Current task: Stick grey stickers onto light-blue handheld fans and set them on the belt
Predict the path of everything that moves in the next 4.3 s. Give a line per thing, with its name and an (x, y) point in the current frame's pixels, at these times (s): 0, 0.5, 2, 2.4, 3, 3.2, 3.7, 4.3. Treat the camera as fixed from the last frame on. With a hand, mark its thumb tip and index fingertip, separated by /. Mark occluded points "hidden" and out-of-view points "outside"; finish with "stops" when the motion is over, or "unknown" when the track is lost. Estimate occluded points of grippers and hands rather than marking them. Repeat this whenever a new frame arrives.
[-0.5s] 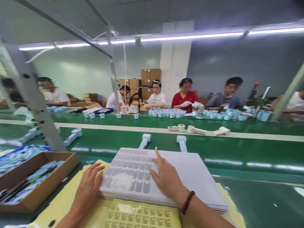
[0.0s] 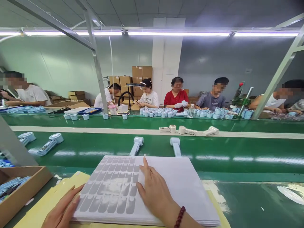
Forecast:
light-blue handheld fan: (50, 144) (50, 144) hidden (68, 143) (101, 184) (102, 186) (99, 203) (101, 207)
grey sticker: hidden hidden (140, 167) (140, 169) (139, 164) (127, 189) outside outside
right hand: (141, 185)/(142, 159) (145, 173)/(146, 156) (144, 161)/(149, 155) (143, 162)/(149, 156) (140, 160)/(149, 149) (126, 183)/(139, 158) outside/(119, 201) outside/(111, 195)

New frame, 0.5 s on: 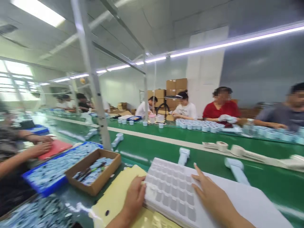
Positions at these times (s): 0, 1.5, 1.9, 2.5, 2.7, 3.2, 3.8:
light-blue handheld fan: (117, 139) hidden (124, 139) (150, 180) (152, 182) (151, 196) (154, 200)
grey sticker: hidden (189, 176) (189, 177) (191, 171) (189, 188) outside (163, 224)
right hand: (196, 183)/(194, 166) (194, 170)/(196, 166) (193, 171)/(196, 167) (194, 167)/(199, 160) (190, 182)/(194, 164) outside/(183, 197) (169, 224)/(176, 188)

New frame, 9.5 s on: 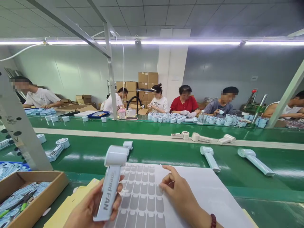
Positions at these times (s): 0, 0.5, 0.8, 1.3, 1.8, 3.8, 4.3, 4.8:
light-blue handheld fan: (111, 182) (118, 216) outside outside outside hidden hidden outside
grey sticker: (159, 191) outside outside outside outside hidden hidden hidden
left hand: (110, 182)/(120, 178) (122, 204)/(128, 196) (132, 211)/(129, 208) (133, 210)/(129, 211) (132, 209)/(131, 206) unknown
right hand: (165, 183)/(161, 169) outside/(146, 213) outside/(140, 210) outside/(140, 210) outside/(139, 214) outside outside outside

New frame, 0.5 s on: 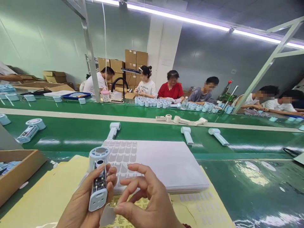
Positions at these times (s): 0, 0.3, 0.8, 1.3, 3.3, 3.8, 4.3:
light-blue handheld fan: (99, 177) (103, 186) (103, 186) (104, 185) hidden hidden (127, 193)
grey sticker: (107, 215) (100, 214) (100, 214) (100, 213) hidden hidden hidden
small clear printed label: hidden hidden hidden hidden hidden (173, 227) (129, 220)
left hand: (103, 169)/(108, 163) (113, 173)/(110, 171) (113, 172)/(109, 172) (112, 171)/(111, 169) unknown
right hand: (104, 217)/(124, 170) (92, 224)/(118, 169) (93, 219)/(118, 169) (93, 223)/(117, 172) (171, 208)/(174, 211) (174, 224)/(180, 227) (127, 222)/(138, 224)

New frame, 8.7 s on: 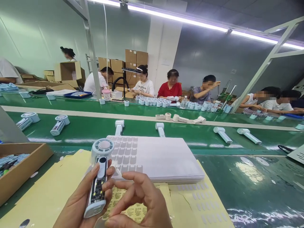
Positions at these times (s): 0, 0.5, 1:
grey sticker: (101, 223) (97, 211) (98, 208)
left hand: (98, 171)/(106, 161) (104, 166)/(108, 161) (103, 169)/(110, 162)
right hand: (96, 227)/(119, 177) (92, 216)/(115, 171) (94, 213)/(114, 171)

